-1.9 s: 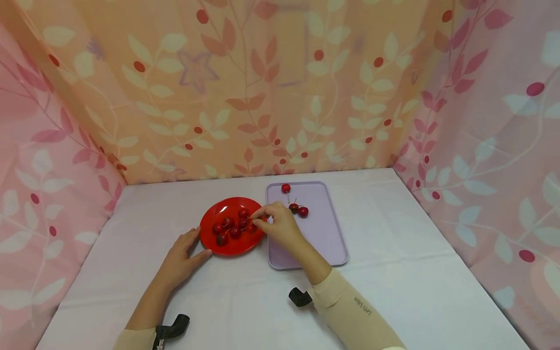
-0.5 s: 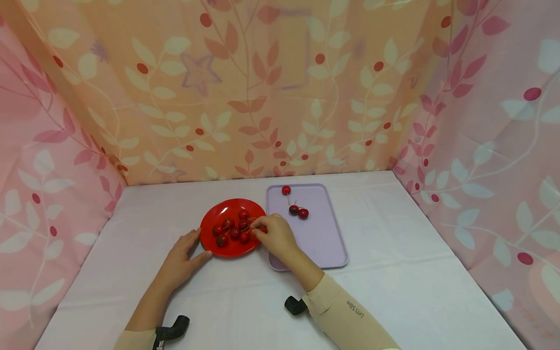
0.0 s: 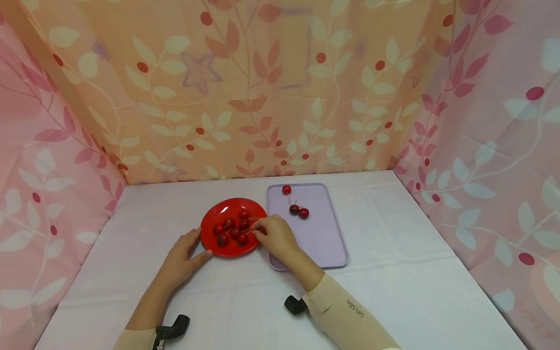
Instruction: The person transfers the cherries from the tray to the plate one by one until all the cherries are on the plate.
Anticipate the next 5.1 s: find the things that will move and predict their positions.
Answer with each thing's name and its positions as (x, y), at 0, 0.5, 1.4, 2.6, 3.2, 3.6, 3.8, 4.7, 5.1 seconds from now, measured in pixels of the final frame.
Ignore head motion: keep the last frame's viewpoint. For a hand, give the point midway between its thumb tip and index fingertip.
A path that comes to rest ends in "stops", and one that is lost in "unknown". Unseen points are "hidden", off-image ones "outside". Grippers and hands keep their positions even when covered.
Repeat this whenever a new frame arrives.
red cherry: (287, 190) (287, 190) (287, 190) (287, 190) (287, 190) (286, 190) (280, 193) (281, 198) (277, 197)
right hand: (251, 232) (250, 227) (264, 210) (288, 192) (288, 199) (287, 199) (288, 200) (283, 190) (280, 189)

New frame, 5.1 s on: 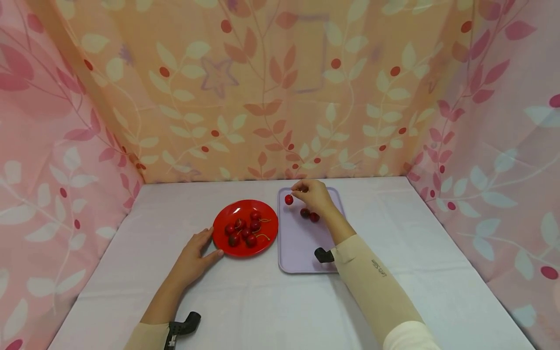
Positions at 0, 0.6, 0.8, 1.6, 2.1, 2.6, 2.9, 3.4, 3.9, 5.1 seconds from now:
red cherry: (289, 199) (279, 201) (274, 200) (253, 214) (249, 221) stops
right hand: (292, 191) (282, 192) (277, 192) (251, 205) (249, 212) (247, 210) (249, 203) (258, 200) (274, 196) (314, 202)

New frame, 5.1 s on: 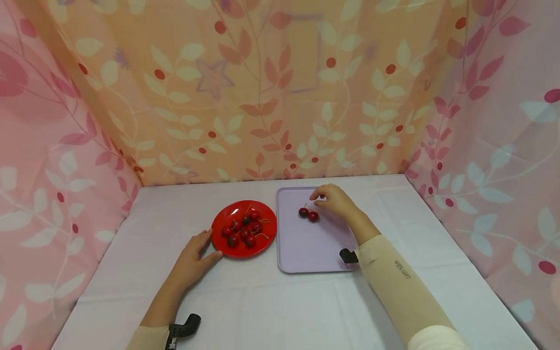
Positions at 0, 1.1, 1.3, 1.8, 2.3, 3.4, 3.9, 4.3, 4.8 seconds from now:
red cherry: (313, 217) (311, 219) (312, 217) (308, 215) (313, 216) (298, 210) (283, 211) (269, 214) (255, 217)
right hand: (312, 202) (314, 216) (315, 216) (312, 214) (311, 212) (297, 205) (281, 206) (267, 208) (253, 212)

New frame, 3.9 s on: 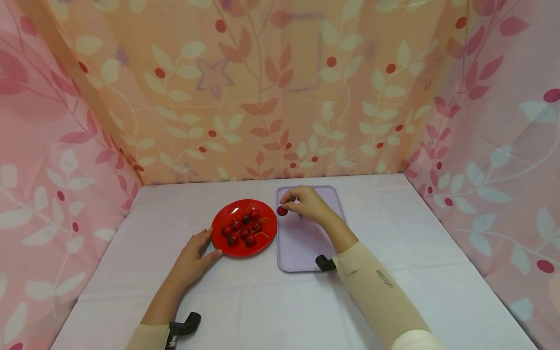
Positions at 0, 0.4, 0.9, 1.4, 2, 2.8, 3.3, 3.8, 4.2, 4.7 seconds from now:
red cherry: (283, 210) (269, 213) (255, 216) (249, 221) stops
right hand: (281, 205) (267, 208) (253, 211) (246, 215) (247, 219) (257, 213) (273, 208) (290, 203) (305, 201) (314, 202)

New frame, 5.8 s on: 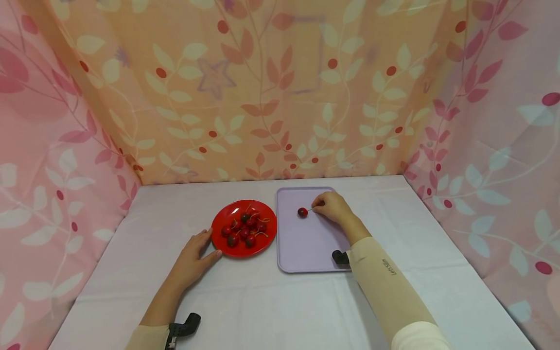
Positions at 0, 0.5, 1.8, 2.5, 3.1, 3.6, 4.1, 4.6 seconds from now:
red cherry: (303, 213) (302, 213) (286, 202) (266, 198) (250, 201) (240, 207) (236, 214) (234, 218)
right hand: (313, 209) (313, 210) (300, 200) (280, 196) (263, 198) (251, 203) (246, 208) (242, 210)

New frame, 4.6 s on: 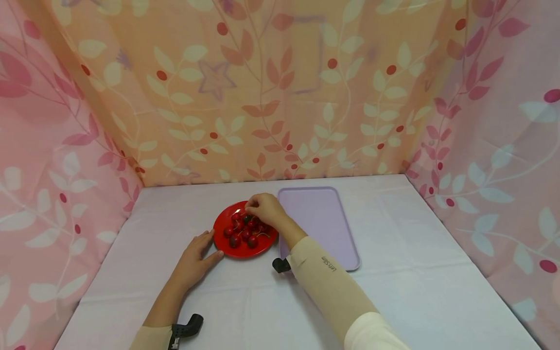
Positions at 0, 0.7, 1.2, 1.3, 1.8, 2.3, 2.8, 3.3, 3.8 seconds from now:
right hand: (244, 210) (245, 208) (250, 207) (250, 207) (257, 210) (271, 214) (284, 217) (299, 224) (318, 228)

